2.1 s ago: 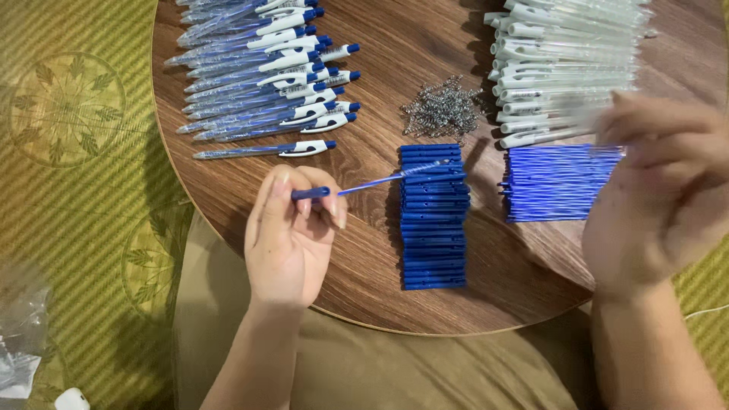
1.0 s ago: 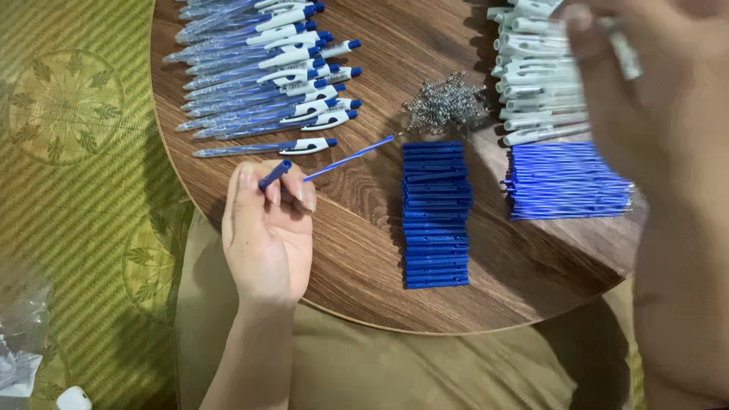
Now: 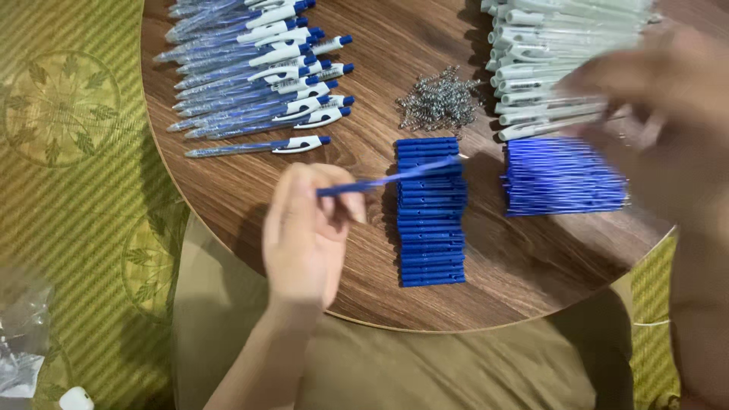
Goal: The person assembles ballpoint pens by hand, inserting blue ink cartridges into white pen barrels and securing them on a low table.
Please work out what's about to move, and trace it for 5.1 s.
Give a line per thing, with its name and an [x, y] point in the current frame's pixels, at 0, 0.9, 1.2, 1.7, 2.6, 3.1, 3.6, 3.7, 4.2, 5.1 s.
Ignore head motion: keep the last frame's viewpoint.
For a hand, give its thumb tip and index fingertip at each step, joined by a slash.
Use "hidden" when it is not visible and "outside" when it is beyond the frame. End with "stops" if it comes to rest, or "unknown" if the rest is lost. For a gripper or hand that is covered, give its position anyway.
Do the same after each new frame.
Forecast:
blue ink refill: [404, 174] [561, 170] [561, 171] [563, 178] hidden hidden hidden hidden hidden hidden
blue pen plunger: [339, 189] [425, 193] [433, 197] [432, 196] hidden hidden hidden hidden hidden hidden
clear pen with white clip: [259, 147] [259, 147] [259, 147] [260, 145] [351, 295] [478, 276] [508, 265] [555, 239] [599, 182] [656, 85]
blue ink refill: hidden hidden hidden hidden hidden hidden [485, 262] [426, 233] [373, 181] [345, 173]
blue pen plunger: hidden hidden hidden hidden hidden hidden [371, 253] [325, 229] [262, 197] [247, 197]
left hand: [308, 179]/[331, 205] [411, 204]/[406, 195] [408, 202]/[411, 188] [303, 160]/[284, 135] [317, 305]/[265, 268] [360, 301]/[373, 274] [328, 237]/[342, 256] [275, 217]/[300, 233] [202, 192]/[234, 209] [191, 195]/[221, 214]
right hand: [555, 122]/[564, 84] [580, 173]/[573, 163] [584, 171]/[577, 167] [579, 179]/[583, 174] [457, 332]/[440, 254] [548, 277]/[533, 261] [592, 275]/[559, 266] [636, 246]/[598, 244] [672, 182]/[657, 190] [662, 111]/[699, 115]

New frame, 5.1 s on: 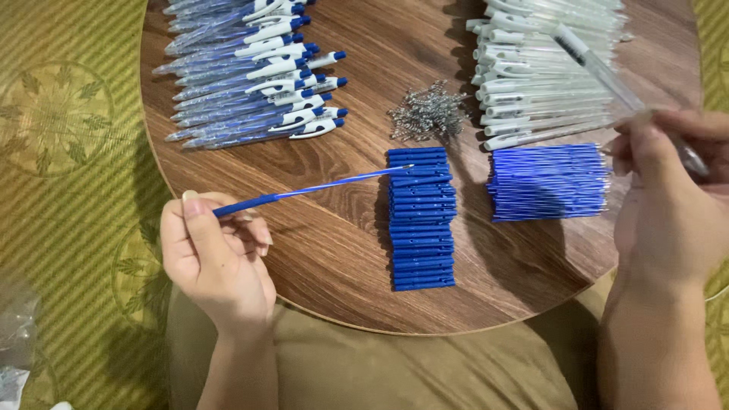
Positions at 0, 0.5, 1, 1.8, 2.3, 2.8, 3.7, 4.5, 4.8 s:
clear pen with white clip: [629, 100] [557, 79] [557, 77] [549, 85] [549, 85] [549, 85] [549, 85] hidden hidden
blue ink refill: [339, 182] [335, 183] [331, 180] [395, 200] [620, 185] [562, 184] [552, 177] hidden hidden
blue pen plunger: [244, 205] [240, 205] [236, 206] [297, 212] [402, 210] [424, 224] [418, 223] stops
clear pen with white clip: hidden hidden hidden hidden hidden hidden hidden [286, 181] [262, 161]
clear pen with white clip: hidden hidden hidden hidden hidden hidden hidden [289, 171] [277, 140]
left hand: [190, 204]/[218, 222] [185, 204]/[217, 222] [184, 203]/[215, 219] [252, 202]/[275, 211] [371, 216]/[372, 218] [410, 229]/[410, 218] [348, 194]/[341, 182] [289, 191]/[270, 185] [268, 165]/[256, 136]
right hand: [636, 124]/[669, 128] [594, 82]/[604, 75] [583, 77]/[593, 61] [546, 128]/[555, 105] [626, 190]/[597, 173] [586, 190]/[597, 175] [580, 181]/[599, 161] [575, 187]/[589, 175] [501, 262]/[500, 244]

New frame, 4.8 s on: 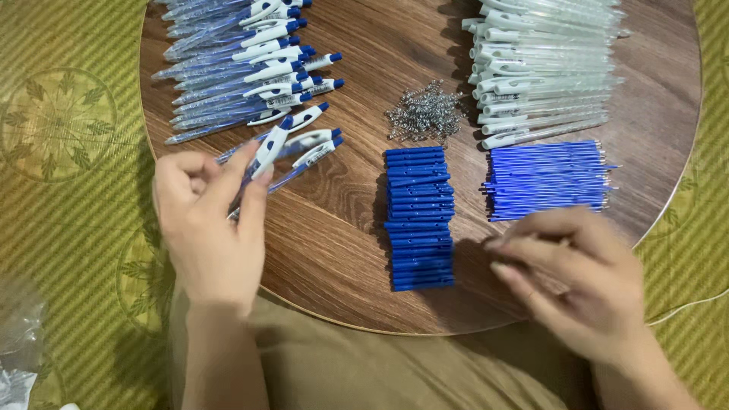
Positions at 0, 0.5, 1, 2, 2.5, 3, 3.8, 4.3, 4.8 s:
clear pen with white clip: [257, 166] [437, 271] [506, 243] [607, 196] [507, 237] [510, 248] [533, 213] [596, 47] hidden
blue ink refill: hidden hidden hidden [414, 198] [407, 201] [383, 202] [315, 177] [307, 179] [315, 180]
blue pen plunger: hidden hidden hidden [321, 212] [324, 212] [305, 233] [232, 217] [224, 221] [234, 221]
small metal spring: hidden hidden hidden [460, 191] [453, 196] [438, 180] [403, 121] hidden hidden
left hand: [263, 170]/[250, 141] [413, 281]/[406, 266] [408, 284]/[422, 267] [270, 208]/[290, 223] [271, 206]/[289, 221] [286, 197]/[312, 218] [216, 191]/[246, 206] [213, 195]/[242, 211] [222, 196]/[252, 212]
right hand: [497, 264]/[496, 246] [526, 271]/[528, 262] [599, 213]/[569, 216] [712, 203]/[693, 195] [460, 200]/[460, 171] [443, 185]/[437, 171] [418, 124]/[412, 114] [634, 16]/[624, 23] [589, 49]/[602, 24]

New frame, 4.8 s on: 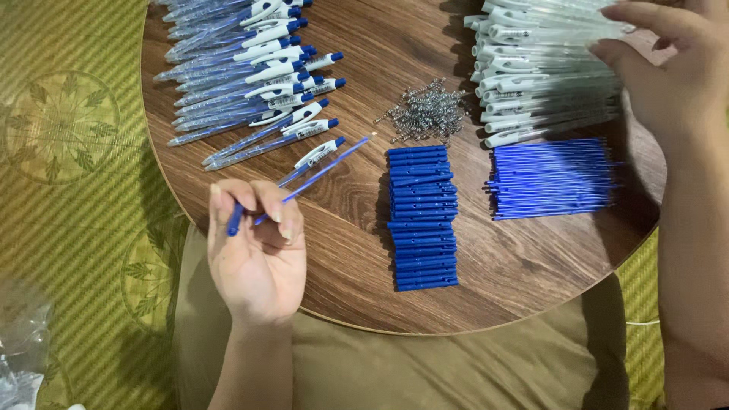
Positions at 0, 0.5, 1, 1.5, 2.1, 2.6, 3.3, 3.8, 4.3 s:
blue ink refill: [316, 178] [451, 218] [554, 171] hidden hidden hidden hidden hidden hidden
blue pen plunger: [235, 219] [417, 242] [423, 195] [412, 155] [394, 129] [418, 137] stops
left hand: [222, 194]/[252, 210] [378, 201]/[401, 221] [403, 200]/[397, 196] [376, 190]/[388, 169] [341, 141]/[368, 115] [387, 136]/[384, 132] [371, 37]/[378, 31] [393, 81]/[394, 83] [409, 74]/[423, 71]
right hand: [591, 43]/[604, 17] [497, 206]/[474, 193] [580, 172]/[571, 167] [512, 218]/[507, 153] [483, 168]/[471, 145] [488, 170]/[473, 147] [532, 138]/[521, 112] [533, 141]/[515, 116] [454, 154]/[414, 136]

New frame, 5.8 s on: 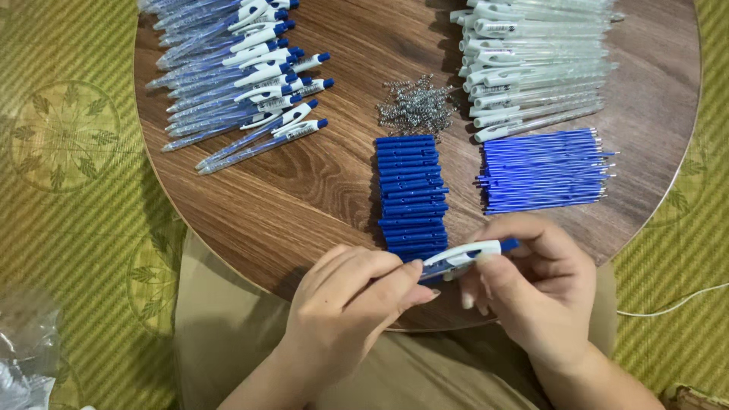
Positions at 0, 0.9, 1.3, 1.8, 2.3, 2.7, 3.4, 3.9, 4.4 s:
clear pen with white clip: [439, 264] [413, 284] [475, 247] [539, 191] [495, 201] [503, 127] [609, 40] [542, 47] hidden
blue ink refill: hidden hidden hidden [402, 212] [388, 224] [362, 143] [355, 117] [351, 121] [429, 178]
blue pen plunger: hidden hidden hidden [318, 229] [310, 261] [296, 149] [306, 125] [303, 128] [407, 186]
left hand: [430, 286]/[417, 267] [368, 289]/[381, 273] [369, 282]/[378, 276] [271, 227]/[286, 239] [292, 224]/[315, 244] [280, 140]/[297, 154] [274, 119]/[294, 133] [269, 122]/[291, 138] [368, 155]/[393, 179]
right hand: [488, 259]/[488, 245] [489, 295]/[487, 277] [588, 223]/[543, 223] [645, 183]/[613, 180] [602, 184]/[573, 181] [603, 125]/[578, 126] [632, 64]/[640, 67] [574, 37]/[591, 27] [467, 176]/[453, 162]

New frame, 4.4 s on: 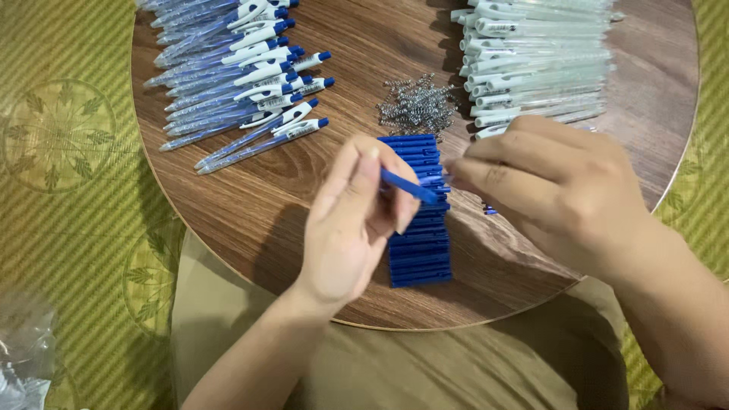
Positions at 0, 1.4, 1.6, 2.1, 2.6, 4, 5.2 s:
blue ink refill: [433, 179] [551, 175] [551, 177] hidden hidden hidden hidden
blue pen plunger: [409, 187] [412, 201] [412, 201] hidden hidden hidden hidden
clear pen with white clip: [263, 146] [263, 146] [265, 144] [312, 159] [455, 248] [590, 159] hidden
blue ink refill: hidden hidden hidden hidden hidden [390, 172] [360, 147]
blue pen plunger: hidden hidden hidden hidden hidden [295, 193] [270, 183]
left hand: [371, 156]/[397, 180] [311, 174]/[310, 163] [248, 153]/[235, 143] [282, 178]/[275, 176] [413, 287]/[414, 243] [242, 187]/[265, 205] [218, 181]/[254, 190]
right hand: [471, 176]/[457, 162] [577, 173]/[580, 166] [576, 174]/[579, 169] [550, 199]/[554, 190] [487, 290]/[447, 267] [693, 165]/[676, 156] [451, 89]/[443, 75]

